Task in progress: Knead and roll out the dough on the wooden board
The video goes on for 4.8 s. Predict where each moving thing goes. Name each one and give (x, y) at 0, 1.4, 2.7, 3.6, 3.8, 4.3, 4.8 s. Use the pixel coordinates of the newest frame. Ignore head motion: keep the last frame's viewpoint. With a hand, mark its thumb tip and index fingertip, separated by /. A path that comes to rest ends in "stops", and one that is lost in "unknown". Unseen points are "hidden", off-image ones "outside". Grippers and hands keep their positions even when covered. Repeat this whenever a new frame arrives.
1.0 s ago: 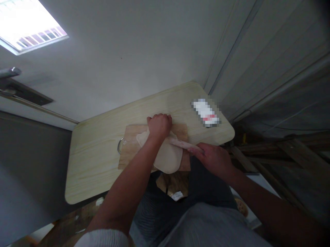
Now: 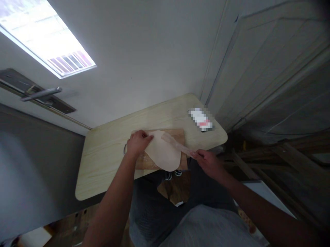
wooden rolling pin: (180, 147) (181, 147) (176, 153) (180, 149) (181, 149) (181, 148) (182, 144)
left hand: (151, 136)/(147, 138) (143, 150)/(144, 148) (165, 157)/(159, 144) (169, 148)/(163, 135) (165, 134)/(162, 126) (173, 131)/(170, 125) (174, 125)/(172, 122)
right hand: (192, 152)/(195, 161) (192, 155)/(195, 164) (183, 159)/(188, 158) (189, 151)/(193, 158) (192, 152)/(195, 157) (194, 152)/(197, 151) (195, 144)/(198, 147)

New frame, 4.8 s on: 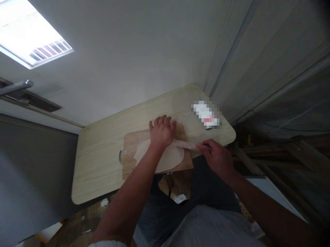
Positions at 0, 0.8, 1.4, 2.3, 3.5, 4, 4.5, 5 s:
wooden rolling pin: (184, 145) (184, 141) (185, 146) (182, 156) (172, 169) (175, 167) (176, 160) (178, 155)
left hand: (175, 123)/(172, 119) (176, 115)/(171, 117) (173, 125)/(171, 120) (158, 161)/(148, 149) (142, 152)/(143, 144) (153, 152)/(152, 141) (157, 140)/(156, 129) (159, 133)/(157, 125)
right hand: (199, 145)/(202, 147) (197, 143)/(202, 147) (194, 152)/(203, 155) (196, 169)/(202, 171) (186, 179)/(191, 177) (189, 173)/(196, 174) (192, 159)/(199, 161) (194, 156)/(198, 160)

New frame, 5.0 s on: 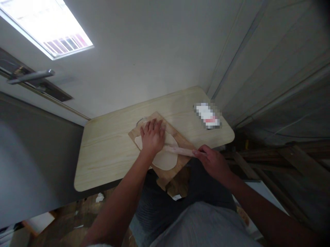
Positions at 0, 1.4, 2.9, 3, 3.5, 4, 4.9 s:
wooden rolling pin: (179, 150) (179, 153) (183, 149) (182, 149) (183, 146) (184, 144) (185, 140)
left hand: (164, 129)/(162, 121) (169, 124)/(168, 118) (170, 125)/(171, 119) (170, 125)/(172, 119) (173, 122)/(174, 119) (174, 119)/(174, 117) (179, 112)/(176, 112)
right hand: (195, 151)/(198, 156) (188, 162)/(197, 167) (192, 159)/(198, 161) (192, 159)/(199, 161) (193, 156)/(200, 160) (194, 153)/(200, 158) (196, 145)/(200, 152)

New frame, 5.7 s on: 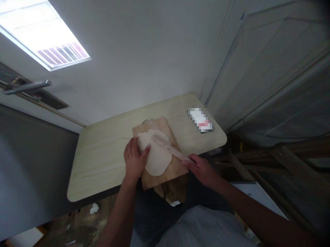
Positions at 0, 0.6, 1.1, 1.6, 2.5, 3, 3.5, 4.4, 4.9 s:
wooden rolling pin: (173, 150) (167, 156) (170, 155) (170, 151) (172, 143) (167, 158) (169, 160) (170, 159) (173, 156)
left hand: (147, 147)/(138, 138) (138, 148)/(141, 140) (153, 143)/(152, 134) (155, 136)/(155, 127) (161, 123)/(161, 118) (144, 145)/(144, 139) (153, 159)/(151, 147) (154, 163)/(155, 151) (160, 155)/(160, 143)
right hand: (184, 161)/(187, 166) (179, 166)/(183, 167) (181, 159)/(186, 160) (180, 153)/(186, 156) (181, 146)/(188, 150) (180, 170)/(186, 173) (183, 172)/(187, 173) (184, 172)/(186, 170) (185, 168)/(189, 170)

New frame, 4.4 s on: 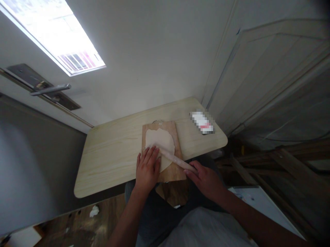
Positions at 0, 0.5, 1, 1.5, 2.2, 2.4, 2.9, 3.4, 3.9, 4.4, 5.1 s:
wooden rolling pin: (173, 158) (176, 155) (181, 153) (184, 149) (187, 147) (183, 146) (178, 148) (171, 155) (171, 156) (174, 155) (176, 150)
left hand: (158, 161)/(159, 150) (164, 154)/(164, 142) (172, 145)/(170, 134) (178, 137)/(177, 127) (183, 132)/(182, 126) (172, 141)/(167, 130) (167, 165)/(161, 149) (152, 167)/(150, 154) (149, 158)/(146, 149) (157, 136)/(155, 130) (158, 131)/(157, 131)
right hand: (187, 171)/(189, 169) (188, 166)/(191, 169) (191, 162)/(193, 166) (194, 159)/(196, 162) (193, 156)/(196, 160) (191, 157)/(194, 160) (188, 162)/(192, 166) (183, 168)/(187, 170) (184, 166)/(187, 164) (188, 159)/(192, 155) (191, 153)/(196, 152)

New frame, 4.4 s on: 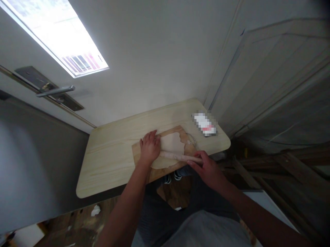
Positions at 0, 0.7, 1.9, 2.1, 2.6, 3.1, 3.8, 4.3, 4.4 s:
wooden rolling pin: (176, 156) (178, 152) (187, 149) (187, 152) (178, 154) (184, 153) (184, 150) (185, 147) (185, 147)
flattened sheet of dough: (165, 150) (165, 150) (167, 150) (166, 152) (160, 152) (158, 151) stops
wooden cutting board with metal handle: (164, 153) (164, 153) (165, 152) (164, 153) (157, 154) stops
left hand: (158, 138)/(157, 131) (160, 132)/(159, 132) (159, 138)/(158, 136) (161, 137)/(162, 137) (157, 135)/(159, 136) (170, 138)/(168, 135) (172, 134)/(168, 136) (172, 129)/(167, 134) (172, 129)/(167, 134)
right hand: (190, 162)/(194, 157) (193, 156)/(198, 154) (206, 154)/(206, 153) (205, 157)/(204, 155) (196, 159)/(194, 157) (197, 156)/(198, 155) (197, 150)/(198, 151) (197, 147)/(199, 149) (197, 147)/(198, 149)

